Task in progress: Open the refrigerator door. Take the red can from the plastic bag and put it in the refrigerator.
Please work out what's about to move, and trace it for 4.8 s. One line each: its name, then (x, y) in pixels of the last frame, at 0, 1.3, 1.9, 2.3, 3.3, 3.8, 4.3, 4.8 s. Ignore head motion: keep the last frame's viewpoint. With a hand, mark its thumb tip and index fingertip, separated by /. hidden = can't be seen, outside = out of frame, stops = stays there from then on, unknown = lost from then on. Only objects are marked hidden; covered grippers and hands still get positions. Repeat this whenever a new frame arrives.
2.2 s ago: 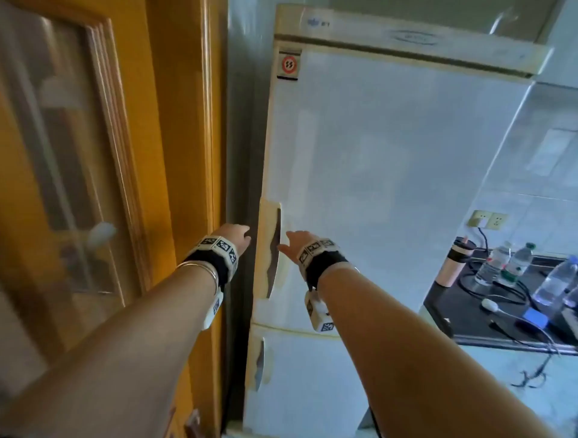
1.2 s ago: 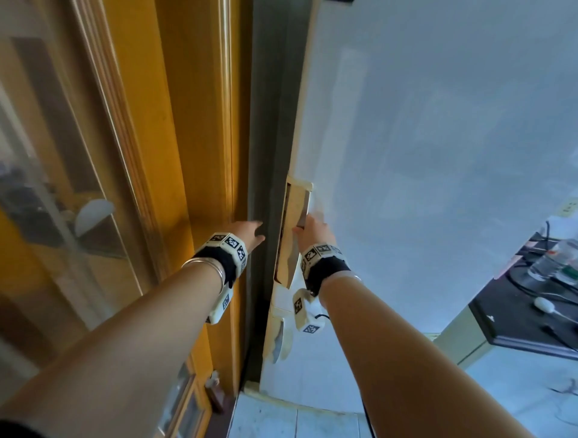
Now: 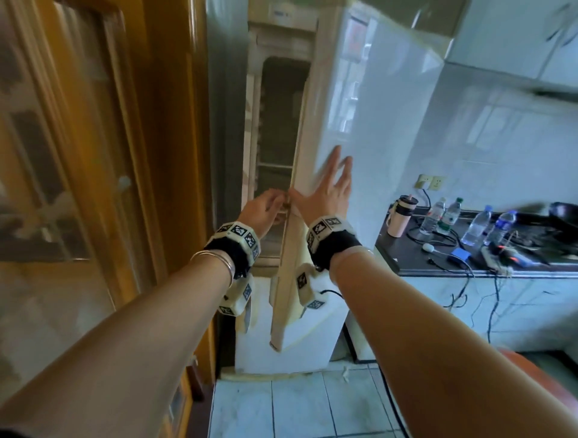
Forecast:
white upper refrigerator door: (348, 181) (518, 227) (513, 222) (469, 253) hidden hidden hidden hidden
left hand: (282, 197)/(285, 199) (415, 286)/(405, 278) (430, 319)/(421, 314) (465, 419)/(460, 412) unknown
right hand: (291, 189)/(339, 148) outside (542, 324)/(571, 303) outside unknown

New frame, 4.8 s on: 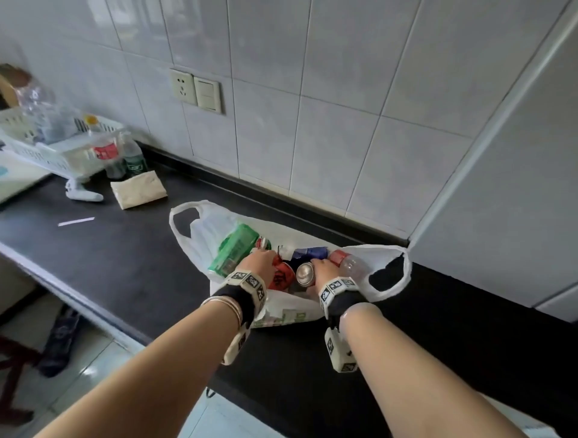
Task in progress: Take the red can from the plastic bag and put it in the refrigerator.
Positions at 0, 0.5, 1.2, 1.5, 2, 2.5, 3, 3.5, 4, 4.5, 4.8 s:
slim red soda can: (305, 275) (314, 272) (303, 266) (298, 259) (292, 262) (272, 247) (259, 249) (263, 248) (268, 252) (276, 266) (290, 274)
slim red soda can: hidden hidden hidden hidden hidden hidden (273, 274) (282, 288) (303, 276) (316, 287) (332, 297)
left hand: (268, 261)/(275, 256) (288, 276)/(292, 264) (304, 280)/(303, 254) (301, 278)/(300, 252) (274, 274)/(274, 245) (263, 271)/(255, 249) (257, 277)/(244, 254) (264, 277)/(252, 255) (270, 281)/(262, 255) (284, 295)/(273, 261) (301, 305)/(287, 268)
right hand: (309, 285)/(312, 265) (313, 284)/(319, 262) (299, 276)/(311, 255) (308, 291)/(318, 266) (299, 287)/(311, 261) (282, 263)/(298, 236) (273, 281)/(286, 262) (278, 264)/(302, 267) (291, 275)/(316, 256) (304, 286)/(333, 266) (319, 296)/(351, 276)

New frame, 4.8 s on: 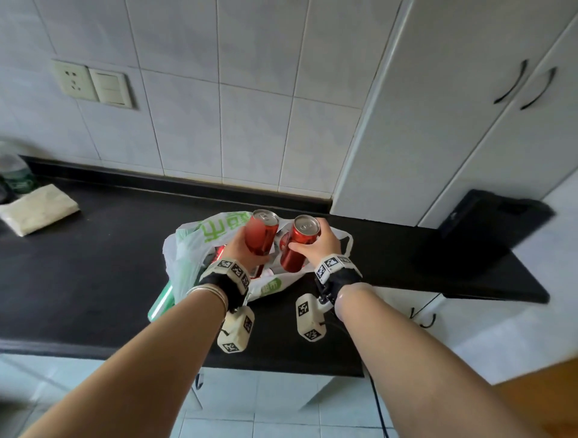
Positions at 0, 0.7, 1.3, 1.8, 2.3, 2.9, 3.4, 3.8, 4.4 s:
slim red soda can: (259, 237) (275, 261) (412, 326) outside hidden hidden hidden hidden hidden
slim red soda can: (299, 243) (316, 266) (457, 362) outside hidden hidden hidden hidden hidden
left hand: (276, 257)/(254, 234) (287, 287)/(269, 254) (424, 364)/(414, 318) outside unknown
right hand: (290, 245)/(308, 223) (306, 268)/(325, 244) (446, 360)/(475, 340) outside unknown

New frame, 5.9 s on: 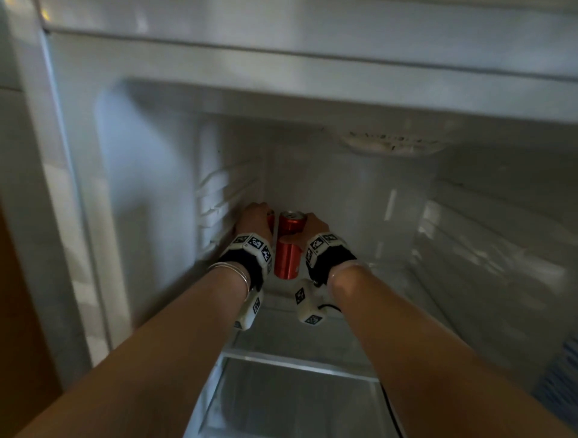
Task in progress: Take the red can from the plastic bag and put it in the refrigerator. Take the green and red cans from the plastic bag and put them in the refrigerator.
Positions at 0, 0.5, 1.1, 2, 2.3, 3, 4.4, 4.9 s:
slim red soda can: (269, 224) (270, 228) (254, 248) (254, 248) (254, 248) hidden hidden hidden
left hand: (268, 216)/(268, 218) (275, 216)/(279, 221) (271, 306)/(272, 290) outside unknown
right hand: (277, 240)/(293, 224) (277, 236)/(294, 224) (298, 311)/(328, 289) outside unknown

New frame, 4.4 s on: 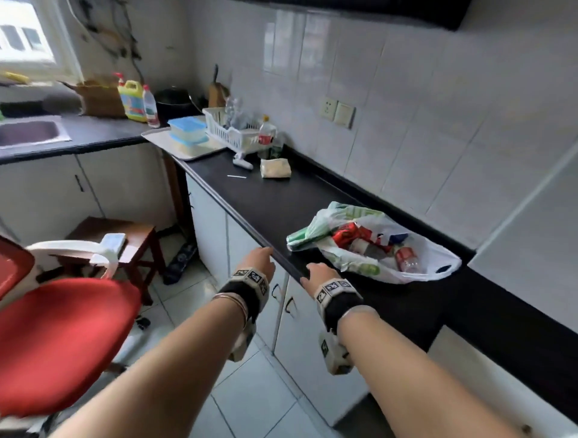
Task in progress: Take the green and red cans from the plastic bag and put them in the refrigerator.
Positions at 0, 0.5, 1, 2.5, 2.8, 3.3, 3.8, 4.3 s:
green soda can: (301, 238) hidden hidden (317, 222) (325, 213) (341, 203) (335, 205) (335, 207)
slim red soda can: (346, 235) (346, 235) (346, 235) (346, 235) (346, 235) (346, 235) (345, 234) (351, 224)
left hand: (269, 257)/(271, 246) (317, 231)/(316, 223) (331, 230)/(327, 219) (317, 215)/(319, 220) (322, 211)/(332, 208) (346, 218)/(342, 203) (341, 215)/(338, 200) (339, 219)/(338, 203)
right hand: (301, 277)/(309, 270) (336, 233)/(341, 235) (351, 222)/(359, 223) (317, 231)/(327, 225) (328, 216)/(338, 209) (348, 205)/(357, 202) (339, 223)/(352, 229) (348, 220)/(366, 220)

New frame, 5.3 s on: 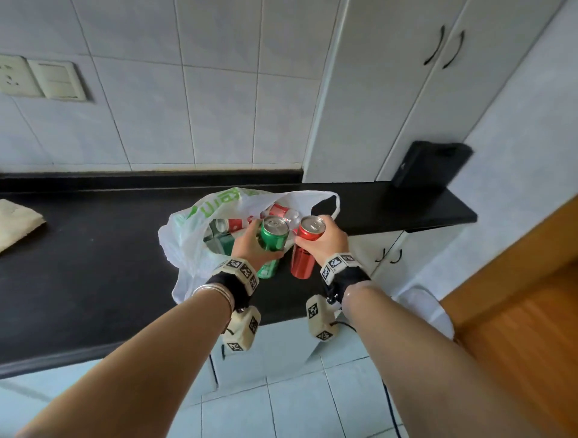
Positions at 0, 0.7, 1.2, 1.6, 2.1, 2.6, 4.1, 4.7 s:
green soda can: (270, 246) (447, 304) outside outside outside hidden hidden hidden
slim red soda can: (306, 247) (532, 344) outside outside hidden hidden hidden hidden
left hand: (284, 254)/(263, 223) (463, 322)/(447, 282) outside outside outside unknown
right hand: (294, 238)/(311, 224) (477, 317)/(503, 310) outside outside unknown

